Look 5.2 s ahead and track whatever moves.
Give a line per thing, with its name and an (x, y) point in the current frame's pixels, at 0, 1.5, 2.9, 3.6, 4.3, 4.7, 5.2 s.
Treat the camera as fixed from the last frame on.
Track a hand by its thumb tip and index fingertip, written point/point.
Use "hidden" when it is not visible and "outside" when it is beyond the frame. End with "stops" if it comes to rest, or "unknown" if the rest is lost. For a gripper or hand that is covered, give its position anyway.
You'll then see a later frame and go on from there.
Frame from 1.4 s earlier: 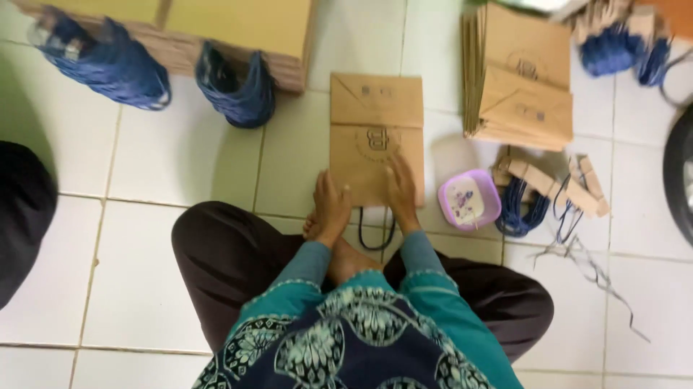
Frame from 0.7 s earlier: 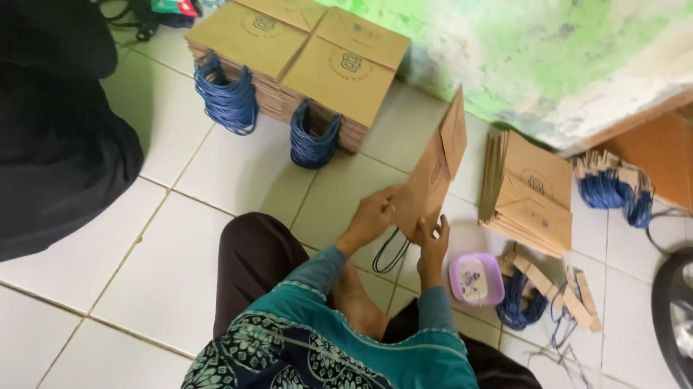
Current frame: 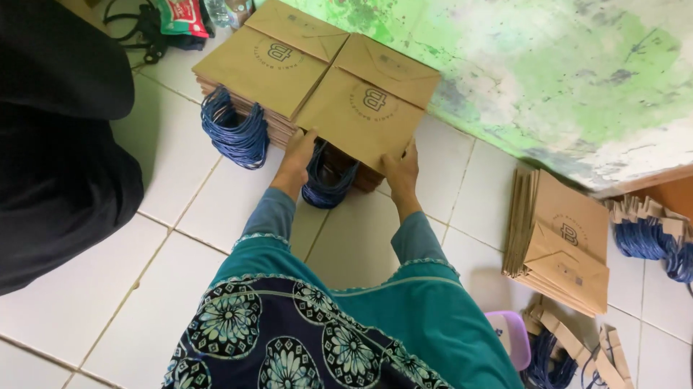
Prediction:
brown paper bag with blue cord handles: (369, 100) (390, 101) hidden hidden hidden hidden hidden
brown paper bag without handles: (570, 240) (568, 240) (411, 275) (412, 283) stops
thin wooden glue applicator stick: (504, 371) (504, 371) (504, 371) (498, 365) (509, 358) (513, 351) (511, 357)
left hand: (316, 123)/(304, 124) (520, 260)/(520, 238) (379, 313)/(385, 289) (369, 312)/(372, 309) (360, 315)/(374, 307) (366, 319)/(372, 308) (366, 317)/(377, 314)
right hand: (383, 153)/(415, 136) (572, 308)/(596, 308) (447, 341)/(455, 325) (494, 372)/(499, 366) (518, 368)/(515, 357) (519, 355)/(519, 349) (512, 362)/(514, 359)

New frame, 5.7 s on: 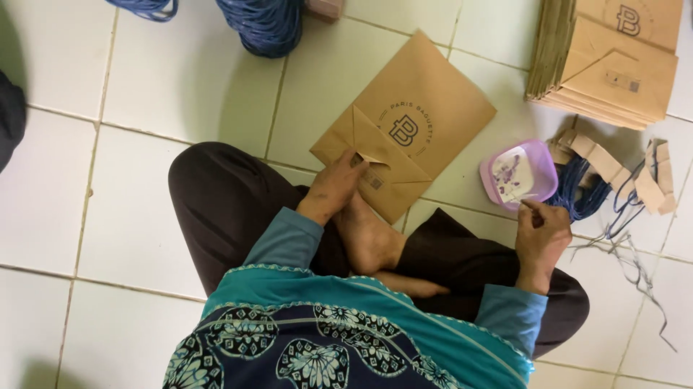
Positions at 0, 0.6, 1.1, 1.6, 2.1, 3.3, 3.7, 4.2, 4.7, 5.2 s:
thin wooden glue applicator stick: (524, 202) (402, 160) (400, 162) (399, 160) (404, 161) (530, 202) stops
left hand: (366, 161)/(365, 155) (358, 174)/(368, 171) (363, 170)/(367, 171) (354, 176)/(366, 169) (354, 175)/(367, 168) (359, 170)/(365, 154) (359, 170)/(364, 152) (364, 169)/(368, 155) (360, 163)/(359, 151) (375, 164)/(372, 146)
right hand: (522, 207)/(526, 201) (422, 165)/(422, 158) (417, 164)/(418, 159) (418, 164)/(418, 158) (425, 164)/(424, 158) (364, 176)/(369, 151) (369, 174)/(374, 152) (381, 184)/(384, 163) (381, 180)/(382, 159) (383, 186)/(383, 162)

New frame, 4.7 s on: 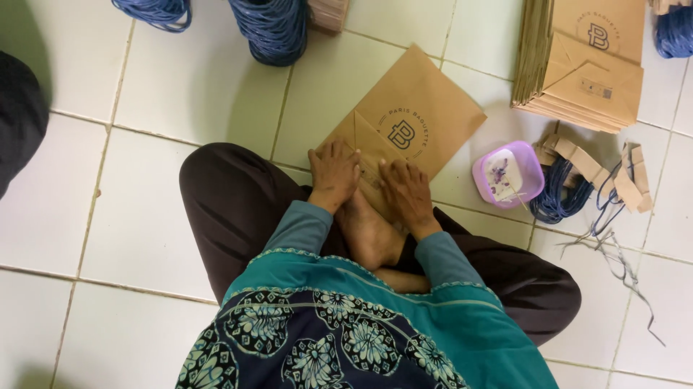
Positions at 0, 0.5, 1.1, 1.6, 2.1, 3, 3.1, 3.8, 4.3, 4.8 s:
brown paper bag without handles: (402, 132) (402, 135) (403, 137) (426, 97) (404, 135) (392, 115) stops
blue cord handles on cardboard strips: (583, 162) (583, 162) (583, 162) (583, 162) (583, 162) (583, 162) (583, 162) (576, 170) (590, 170) (598, 172)
left hand: (359, 165)/(357, 154) (372, 167)/(369, 151) (338, 141)/(330, 131) (361, 144)/(335, 124) (375, 114)/(348, 89) (460, 156)/(475, 135) (497, 167)/(517, 147) (536, 155)/(557, 141) (556, 162)/(567, 149) (561, 168)/(574, 147)
right hand: (379, 181)/(379, 161) (381, 187)/(381, 164) (402, 159)/(404, 139) (417, 121)/(424, 108) (407, 154)/(422, 134) (566, 195)/(574, 184) (590, 214)/(598, 208) (561, 200)/(576, 197) (582, 205)/(588, 203) (582, 204)/(583, 200)

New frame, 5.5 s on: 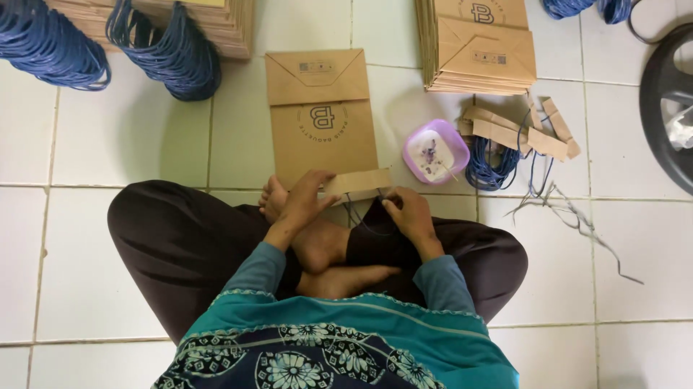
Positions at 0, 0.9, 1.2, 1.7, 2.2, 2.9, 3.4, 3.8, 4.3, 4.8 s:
thin wooden glue applicator stick: (448, 172) (450, 168) (433, 156) (436, 162) (356, 178) (374, 167) (375, 163) (367, 170) (369, 174) (374, 168)
blue cord handles on cardboard strips: (358, 185) (338, 185) (338, 182) stops
left hand: (338, 199)/(335, 174) (343, 175)/(358, 174) (348, 184)/(354, 175) (348, 180)/(354, 175) (350, 182)/(362, 176) (352, 183)/(362, 174) (350, 183)/(362, 176) (349, 185)/(361, 176) stops
right hand: (384, 203)/(386, 197) (451, 169)/(455, 166) (438, 162)/(439, 159) (439, 166)/(439, 163) (370, 185)/(370, 179) (382, 177)/(379, 172) (385, 174)/(382, 168) (375, 179)/(374, 175) (376, 182)/(374, 178) (385, 176)/(381, 169)

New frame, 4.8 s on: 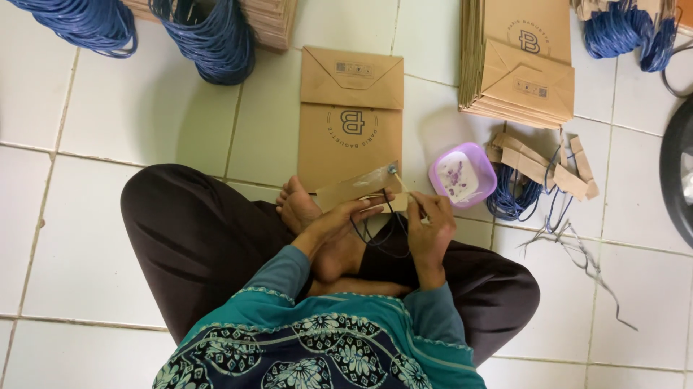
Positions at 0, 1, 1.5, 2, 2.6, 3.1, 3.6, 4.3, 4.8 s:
thin wooden glue applicator stick: (404, 186) (407, 190) (405, 193) (400, 194) (377, 202) (405, 192) (453, 188) (460, 183) (371, 197)
right hand: (415, 196)/(412, 189) (412, 203)/(411, 200) (411, 205)/(411, 203) (405, 206)/(406, 203) (387, 212)/(386, 208) (412, 203)/(412, 199) (447, 198)/(446, 194) (461, 186)/(463, 186) (385, 203)/(385, 198)

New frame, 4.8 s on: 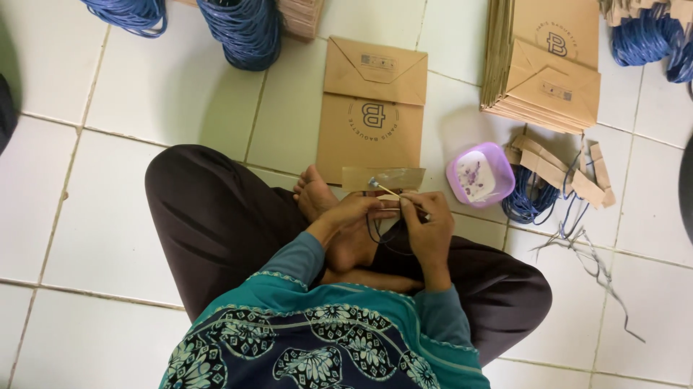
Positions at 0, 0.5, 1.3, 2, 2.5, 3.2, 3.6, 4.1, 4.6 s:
thin wooden glue applicator stick: (390, 191) (398, 190) (398, 190) (382, 188) (382, 186) (363, 192) (367, 184) (369, 185) (371, 188)
left hand: (393, 204)/(398, 191) (396, 200)/(399, 194) (391, 202)/(397, 194) (388, 202)/(396, 189) (388, 201)/(396, 190) (393, 197)/(392, 199) (387, 199)/(386, 202) (389, 198)/(388, 197) (390, 200)/(390, 194)
right hand: (403, 198)/(404, 193) (408, 197)/(408, 192) (410, 199)/(409, 195) (392, 196)/(392, 191) (393, 194)/(392, 191) (374, 197)/(373, 195) (377, 192)/(377, 188) (379, 192)/(379, 188) (382, 197)/(381, 194)

